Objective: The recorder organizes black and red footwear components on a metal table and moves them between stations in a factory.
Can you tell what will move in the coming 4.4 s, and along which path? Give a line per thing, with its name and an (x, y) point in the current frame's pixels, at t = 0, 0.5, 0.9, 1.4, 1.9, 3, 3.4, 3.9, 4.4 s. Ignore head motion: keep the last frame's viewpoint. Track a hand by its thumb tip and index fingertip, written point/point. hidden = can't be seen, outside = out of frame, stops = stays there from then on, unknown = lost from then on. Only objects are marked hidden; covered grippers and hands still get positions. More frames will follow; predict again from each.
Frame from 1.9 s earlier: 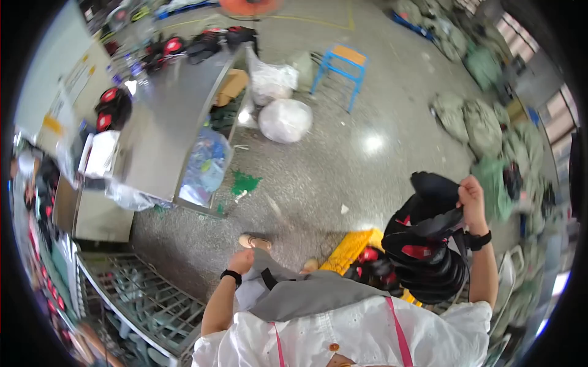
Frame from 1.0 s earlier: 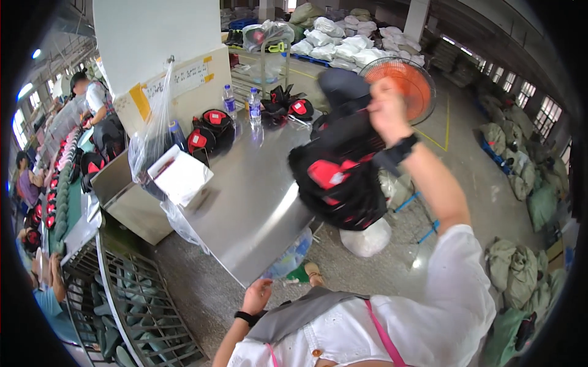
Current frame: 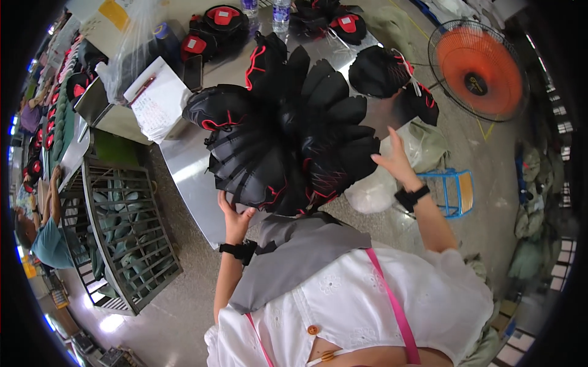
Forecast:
bundle of black and red shoe uppers: (285, 133) (296, 104) (289, 104) (282, 111) (276, 120) (274, 120) (278, 122) (279, 124) (268, 120)
white tie string: hidden hidden hidden (302, 174) (302, 174) (288, 192) (302, 193) (300, 196) (288, 197)
left hand: (255, 208)/(224, 188) (253, 167)/(222, 149) (280, 177)/(261, 158) (193, 175)/(184, 175) (203, 198)/(204, 183) (283, 184)/(285, 186) (288, 189)/(288, 180) (289, 181)/(289, 182) (285, 182)/(295, 177)
right hand: (377, 155)/(390, 127) (364, 113)/(387, 103) (369, 134)/(386, 125) (359, 131)/(366, 115) (345, 129)/(360, 116) (301, 193)/(304, 197) (318, 205)/(329, 215) (313, 203)/(315, 208) (295, 199)/(300, 197)

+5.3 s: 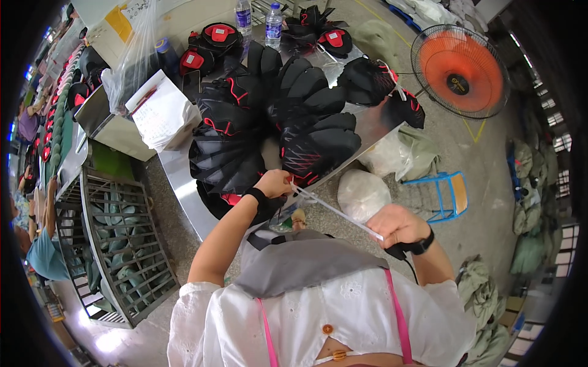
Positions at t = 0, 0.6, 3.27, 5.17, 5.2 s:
bundle of black and red shoe uppers: (271, 124) (266, 118) (204, 332) (207, 312) (206, 311)
white tie string: (331, 208) (303, 190) hidden (184, 333) (180, 329)
left hand: (292, 187)/(288, 182) (296, 187)/(289, 185) (186, 330)/(187, 328) (192, 321)/(193, 321) (190, 317)/(191, 317)
right hand: (385, 248)/(387, 246) (301, 173)/(295, 178) (223, 318)/(225, 319) (231, 298)/(232, 302) (227, 296)/(228, 299)

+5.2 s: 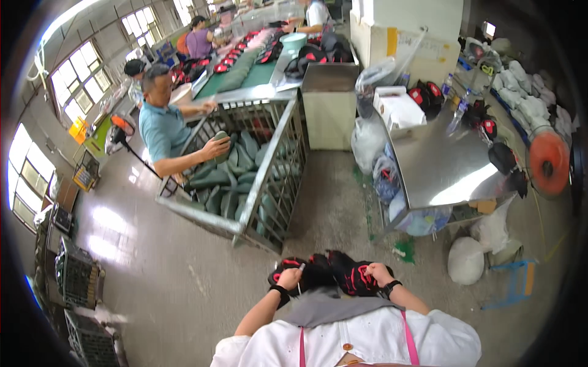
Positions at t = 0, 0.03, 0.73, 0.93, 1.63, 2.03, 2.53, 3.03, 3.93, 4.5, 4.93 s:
bundle of black and red shoe uppers: (329, 273) (329, 271) (332, 141) (334, 121) (290, 66) (269, 65) (272, 48) (287, 63) (283, 65) (283, 66) (290, 62)
white tie string: (300, 273) (302, 267) (331, 133) (317, 83) (257, 11) (235, 21) (245, 23) (295, 67) (291, 70) (280, 118) (280, 71)
left hand: (301, 275)/(298, 277) (303, 270)/(300, 272) (320, 135)/(318, 142) (300, 84)/(306, 92) (221, 11)/(223, 21) (220, 20)/(223, 28) (260, 24)/(261, 24) (304, 63)/(302, 63) (295, 73)/(296, 77) (228, 128)/(225, 135) (276, 70)/(282, 73)
right hand: (366, 269)/(365, 273) (366, 264)/(364, 268) (375, 114)/(378, 123) (381, 74)/(383, 83) (323, 1)/(326, 5) (277, 6)/(279, 9) (286, 2)/(285, 4) (319, 51)/(319, 53) (292, 76)/(283, 81) (296, 79)/(286, 81) (296, 93)/(287, 100)

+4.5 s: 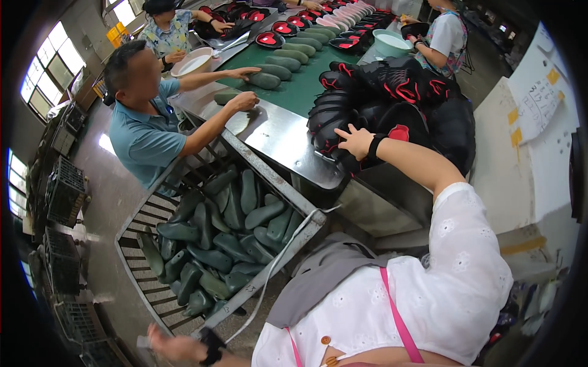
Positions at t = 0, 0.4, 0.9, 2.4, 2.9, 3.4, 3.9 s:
bundle of black and red shoe uppers: (358, 99) (373, 98) stops
white tie string: (268, 277) (312, 203) (372, 289) outside outside outside outside
left hand: (160, 334)/(160, 324) (287, 242)/(298, 248) (349, 244)/(335, 217) outside outside outside outside
right hand: (361, 157)/(343, 148) (309, 278)/(291, 267) (396, 318)/(393, 321) outside outside outside outside

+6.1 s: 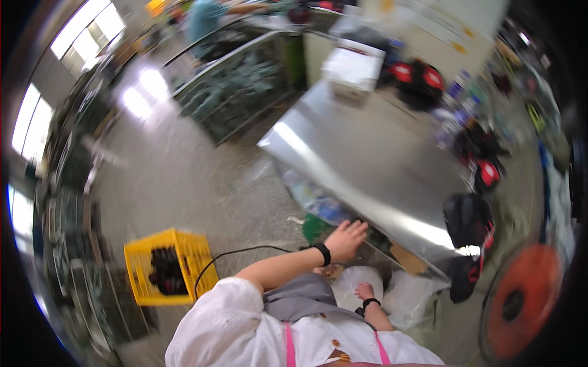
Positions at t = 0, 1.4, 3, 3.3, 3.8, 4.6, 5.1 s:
bundle of black and red shoe uppers: (167, 271) (173, 269) (171, 116) (356, 97) (396, 149) (435, 147) (414, 183)
left hand: (345, 247)/(353, 233) (194, 282)/(192, 280) unknown
right hand: (350, 285)/(349, 283) (268, 251)/(273, 251) (228, 201)/(243, 185) (324, 168)/(325, 159) (396, 204)/(397, 193) (433, 202)/(440, 192) (419, 223)/(405, 210)

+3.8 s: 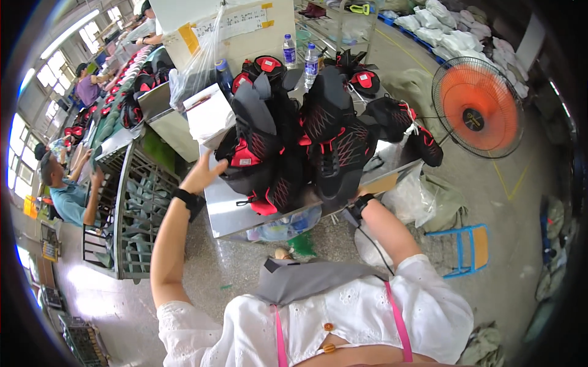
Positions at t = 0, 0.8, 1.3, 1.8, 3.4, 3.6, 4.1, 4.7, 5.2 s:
bundle of black and red shoe uppers: (299, 142) (299, 81) (319, 107) (273, 133) (273, 98) (270, 81) (237, 91) (242, 98) (248, 94)
left hand: (225, 164)/(211, 148) (325, 191)/(338, 177) (310, 181)/(311, 160) (221, 193)/(217, 197) (223, 209)/(215, 196) (231, 209)/(214, 189) (242, 209)/(229, 198) (230, 169)/(226, 139) (226, 172)/(226, 134)
right hand: (337, 173)/(329, 166) (360, 145)/(355, 134) (363, 164)/(346, 169) (313, 175)/(299, 170) (362, 155)/(350, 134) (354, 145)/(345, 123) (289, 188)/(260, 166) (266, 196)/(262, 186) (279, 194)/(268, 185)

